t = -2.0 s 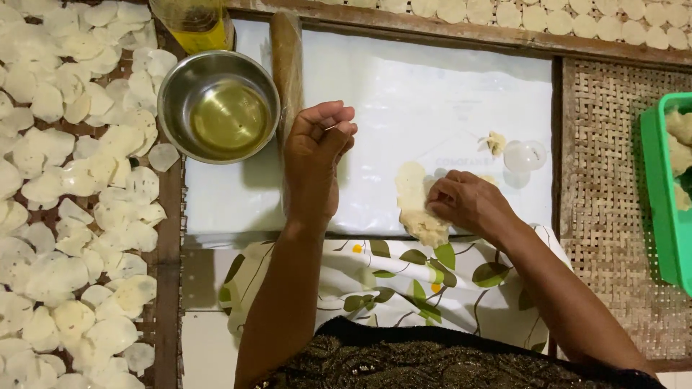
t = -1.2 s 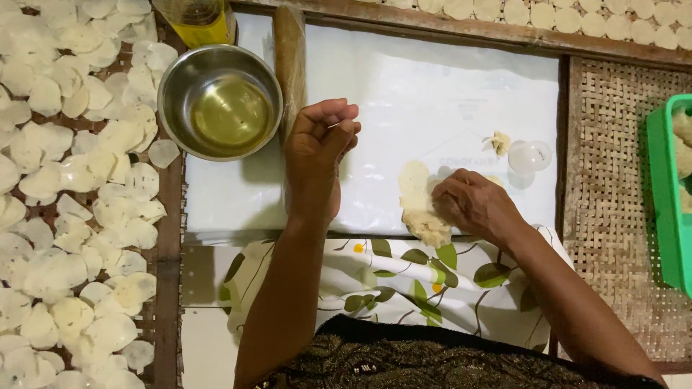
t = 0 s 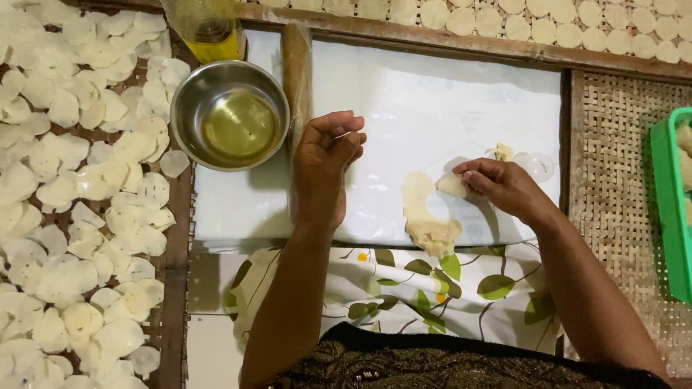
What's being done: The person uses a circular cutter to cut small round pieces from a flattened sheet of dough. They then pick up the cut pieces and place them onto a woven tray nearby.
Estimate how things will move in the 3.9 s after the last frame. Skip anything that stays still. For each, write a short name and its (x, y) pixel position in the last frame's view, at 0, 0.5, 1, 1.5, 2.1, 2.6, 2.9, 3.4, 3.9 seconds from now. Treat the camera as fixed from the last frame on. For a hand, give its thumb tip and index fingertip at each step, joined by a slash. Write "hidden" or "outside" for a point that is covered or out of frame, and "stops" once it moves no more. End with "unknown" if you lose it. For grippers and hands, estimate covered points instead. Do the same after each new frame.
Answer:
small round dough piece: (451, 186) (473, 119) outside outside outside outside outside outside outside
left hand: (359, 137)/(348, 117) (361, 138)/(354, 114) (339, 122)/(342, 104) (357, 154)/(356, 139) (360, 160)/(356, 140) (360, 163)/(355, 145) (356, 165)/(354, 146) (356, 157)/(352, 144) (356, 157)/(355, 144)
right hand: (471, 178)/(458, 175) (483, 117)/(478, 107) outside outside outside outside outside outside outside

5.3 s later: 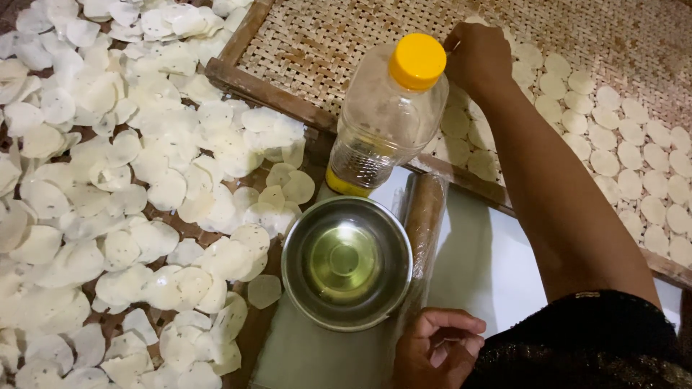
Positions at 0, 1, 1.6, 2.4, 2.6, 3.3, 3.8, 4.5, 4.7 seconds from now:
left hand: (474, 349)/(469, 331) (462, 316)/(456, 298) (496, 322)/(481, 293) (521, 337)/(503, 301) (523, 336)/(506, 303) (528, 343)/(513, 308) (534, 345)/(514, 310) (534, 344)/(516, 310) (538, 348)/(518, 311)
right hand: (452, 59)/(452, 51) (631, 321)/(624, 321) (552, 358)/(539, 339) (523, 368)/(529, 368) (525, 366)/(528, 368) (520, 369)/(526, 369) (535, 375)/(528, 381) (513, 368)/(505, 360) (504, 366)/(501, 366)

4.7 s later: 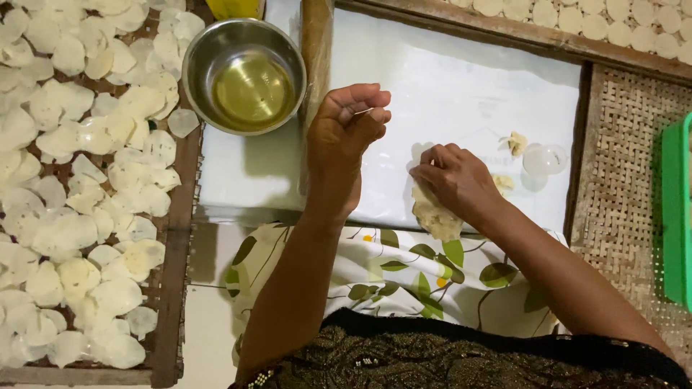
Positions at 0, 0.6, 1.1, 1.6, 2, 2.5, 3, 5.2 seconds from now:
small round dough piece: (430, 167) (430, 167) (430, 167) (430, 167) (425, 167) (426, 169) (435, 162) outside
left hand: (387, 112)/(374, 89) (389, 113)/(376, 90) (391, 114)/(378, 92) (387, 116)/(374, 93) (389, 117)/(378, 95) (391, 118)/(381, 96) (396, 124)/(385, 98) unknown
right hand: (420, 175)/(418, 176) (448, 206)/(449, 201) (449, 196)/(440, 194) (459, 194)/(455, 191) (435, 188)/(440, 178) (441, 174)/(440, 171) (452, 156)/(441, 154) outside

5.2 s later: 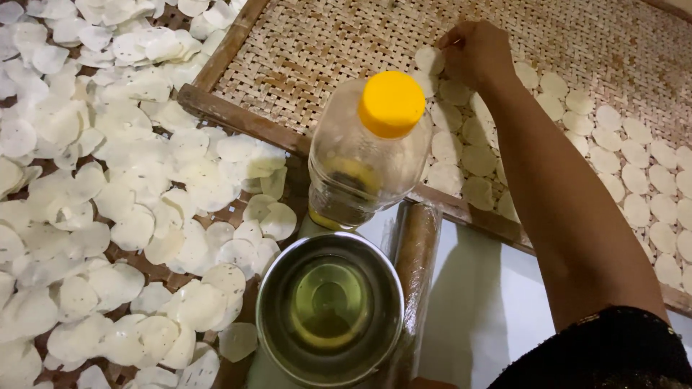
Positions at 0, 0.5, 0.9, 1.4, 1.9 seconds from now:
right hand: (452, 52)/(444, 46) (451, 48)/(447, 46) (476, 36)/(470, 33) (631, 287)/(631, 278) outside

